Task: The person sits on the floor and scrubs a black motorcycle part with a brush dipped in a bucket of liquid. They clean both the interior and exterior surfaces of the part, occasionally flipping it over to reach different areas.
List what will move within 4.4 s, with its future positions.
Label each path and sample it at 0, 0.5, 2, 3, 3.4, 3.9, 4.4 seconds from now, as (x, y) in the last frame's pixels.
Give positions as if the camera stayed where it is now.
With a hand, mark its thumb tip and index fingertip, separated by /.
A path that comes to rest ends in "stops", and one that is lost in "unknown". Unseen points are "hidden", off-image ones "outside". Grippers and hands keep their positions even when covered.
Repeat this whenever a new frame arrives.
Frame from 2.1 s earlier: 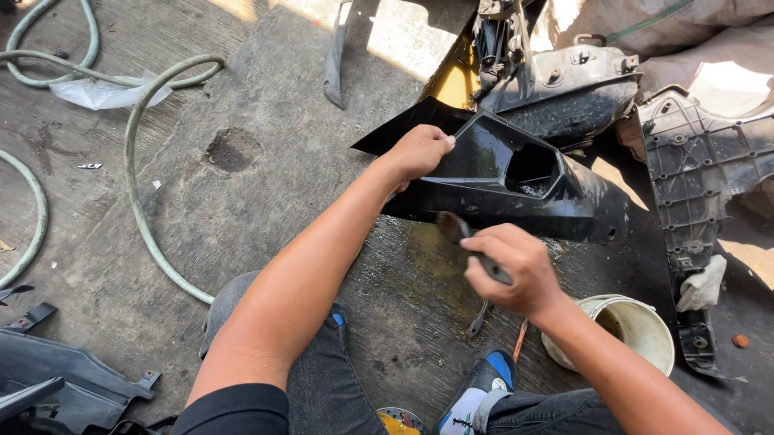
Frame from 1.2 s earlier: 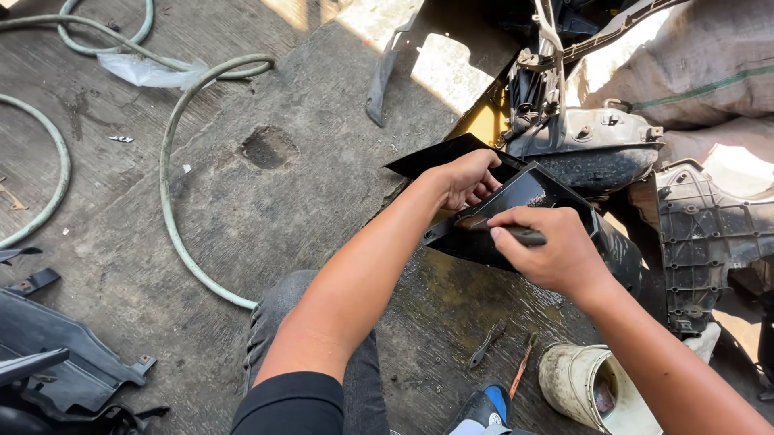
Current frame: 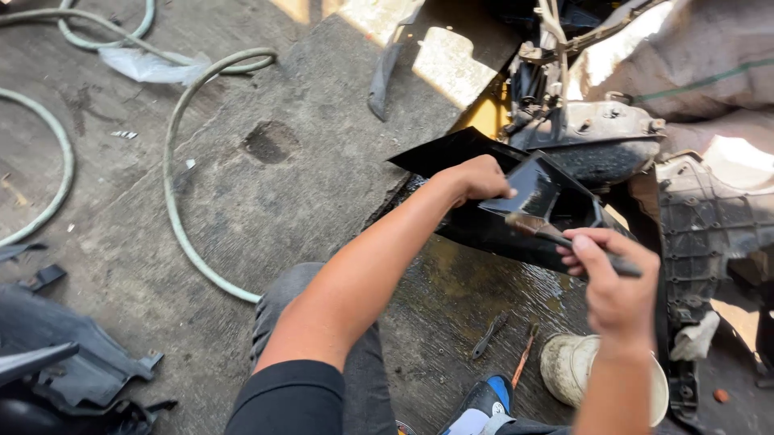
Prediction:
black plastic motorcycle fairing panel: (538, 205) (541, 225) (536, 227) (538, 231) (536, 233) (536, 229) (535, 224)
paintbrush with dark handle: (568, 243) (518, 285) (508, 261) (516, 274) (523, 283) (561, 303) (544, 297)
left hand: (509, 195)/(503, 197) (502, 187)/(489, 184) (493, 185)/(480, 184) (450, 240)/(503, 198) (445, 240)/(502, 196) (448, 234)/(503, 194) (448, 232)/(503, 190)
right hand: (581, 243)/(570, 234) (518, 292)/(517, 282) (496, 268)/(501, 255) (506, 282)/(509, 270) (517, 287)/(517, 274) (552, 310)/(556, 296) (536, 301)/(541, 288)

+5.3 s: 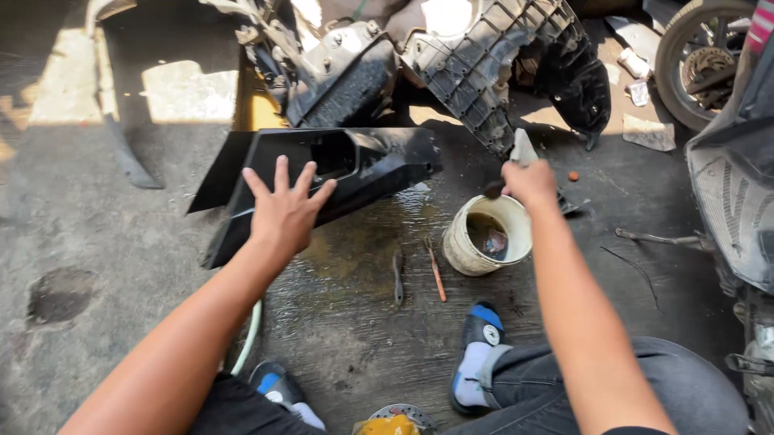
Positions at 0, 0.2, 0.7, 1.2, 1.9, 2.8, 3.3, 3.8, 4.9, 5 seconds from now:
black plastic motorcycle fairing panel: (327, 172) (334, 181) (338, 187) (337, 189) (335, 185) (336, 185) (331, 181) stops
paintbrush with dark handle: (508, 188) (493, 240) (518, 194) (390, 200) (392, 172) (379, 220) (409, 209) (405, 216) (414, 202) (403, 207)
left hand: (298, 228)/(328, 184) (302, 247)/(326, 193) (303, 246)/(333, 194) (302, 243)/(331, 194) (302, 242)/(331, 192) (301, 239)/(331, 190) (297, 238)/(328, 187) (293, 237)/(325, 187) stops
right hand: (508, 173)/(507, 183) (488, 226)/(488, 231) (521, 186)/(517, 189) (392, 206)/(386, 202) (395, 181)/(393, 174) (381, 227)/(376, 221) (412, 217)/(409, 210) (408, 220)/(403, 218) (417, 205)/(409, 201) (407, 213)/(400, 207)

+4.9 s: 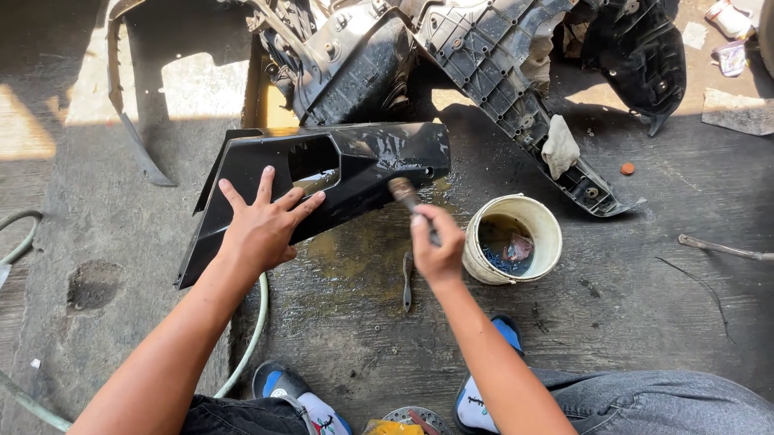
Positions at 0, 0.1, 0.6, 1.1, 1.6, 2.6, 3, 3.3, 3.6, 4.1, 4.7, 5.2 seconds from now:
paintbrush with dark handle: (416, 210) (404, 216) (454, 192) (455, 192) (464, 194) (460, 207) (462, 188) (463, 189) (427, 199) (447, 200) (435, 214) (405, 240)
right hand: (419, 214)/(412, 208) (408, 222)/(400, 215) (458, 199)/(454, 192) (456, 199)/(455, 192) (469, 198)/(465, 192) (464, 209)/(457, 203) (469, 192)/(461, 187) (463, 190)/(462, 188) (427, 204)/(423, 197) (448, 206)/(445, 198) (436, 224)/(434, 218) (406, 248)/(402, 249)

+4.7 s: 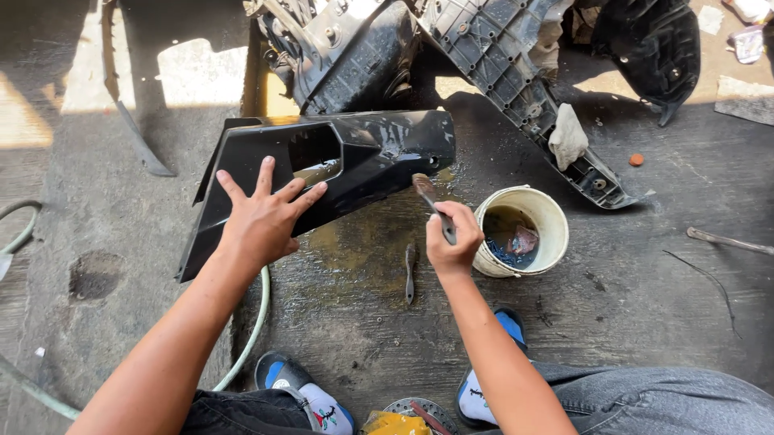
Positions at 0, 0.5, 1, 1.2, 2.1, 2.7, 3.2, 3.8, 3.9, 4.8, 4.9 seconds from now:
black plastic motorcycle fairing panel: (323, 181) (328, 181) (326, 179) (322, 179) (325, 188) (327, 190) (329, 186) (322, 187) (321, 187) (278, 173) (272, 170)
paintbrush with dark handle: (435, 207) (405, 233) (396, 230) (429, 208) (454, 186) (418, 194) (437, 191) (477, 189) (476, 189) (435, 211) (492, 192)
left hand: (286, 243)/(319, 187) (291, 243)/(323, 187) (292, 245)/(323, 187) (288, 245)/(319, 188) (288, 249)/(321, 196) (292, 251)/(324, 200) (291, 252)/(323, 204) (285, 251)/(319, 199) (282, 250)/(318, 198) (315, 207)/(343, 170) (304, 198)/(342, 169)
right hand: (436, 217)/(434, 211) (406, 242)/(403, 243) (401, 234)/(396, 237) (436, 209)/(433, 213) (456, 194)/(453, 188) (418, 198)/(416, 195) (429, 196)/(436, 195) (482, 189)/(483, 189) (482, 189)/(483, 189) (440, 207)/(439, 209) (493, 187)/(493, 188)

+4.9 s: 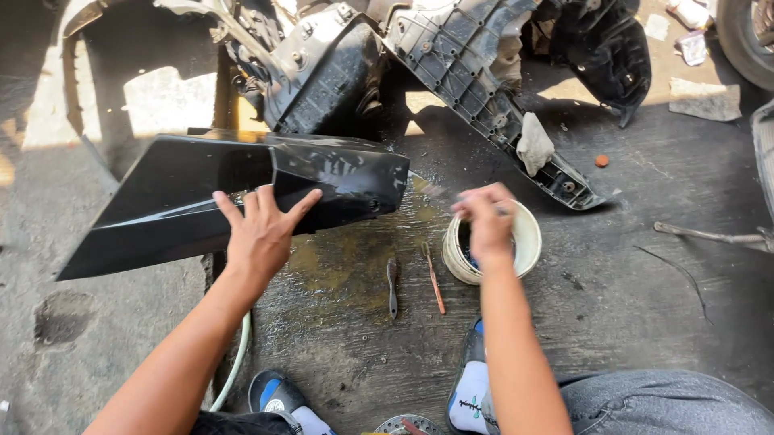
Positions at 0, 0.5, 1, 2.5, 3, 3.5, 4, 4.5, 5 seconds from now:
paintbrush with dark handle: (466, 202) (489, 237) (444, 181) (425, 229) (424, 226) (428, 208) (434, 181) (434, 186) (441, 206)
left hand: (277, 220)/(314, 188) (263, 213)/(301, 185) (266, 215)/(303, 186) (265, 219)/(303, 186) (267, 221)/(303, 186) (266, 225)/(304, 192) (266, 226)/(305, 194) (269, 232)/(307, 199) (271, 229)/(309, 203)
right hand: (466, 196)/(466, 198) (489, 232)/(486, 228) (448, 179)/(447, 176) (430, 223)/(427, 225) (432, 222)/(428, 224) (431, 203)/(429, 204) (439, 177)/(437, 180) (440, 180)/(438, 185) (445, 195)/(444, 200)

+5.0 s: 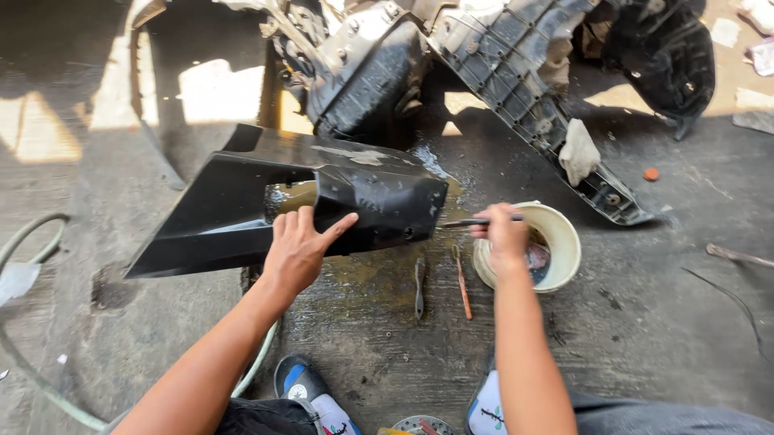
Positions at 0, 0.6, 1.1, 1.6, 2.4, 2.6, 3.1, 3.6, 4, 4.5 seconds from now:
black plastic motorcycle fairing panel: (300, 199) (307, 209) (312, 214) stops
paintbrush with dark handle: (481, 221) (534, 238) (434, 205) (403, 211) (404, 196) (382, 182) (403, 181) (434, 182) (430, 183) (408, 181)
left hand: (315, 233)/(353, 211) (338, 245)/(312, 203) (344, 228)/(332, 231) stops
right hand: (486, 211)/(485, 216) (531, 238)/(533, 235) (440, 197)/(443, 198) (405, 205)/(405, 202) (408, 189)/(412, 192) (390, 178)/(394, 180) (406, 176)/(407, 176) (436, 177)/(435, 176) (432, 178)/(433, 177) (412, 180)/(405, 175)

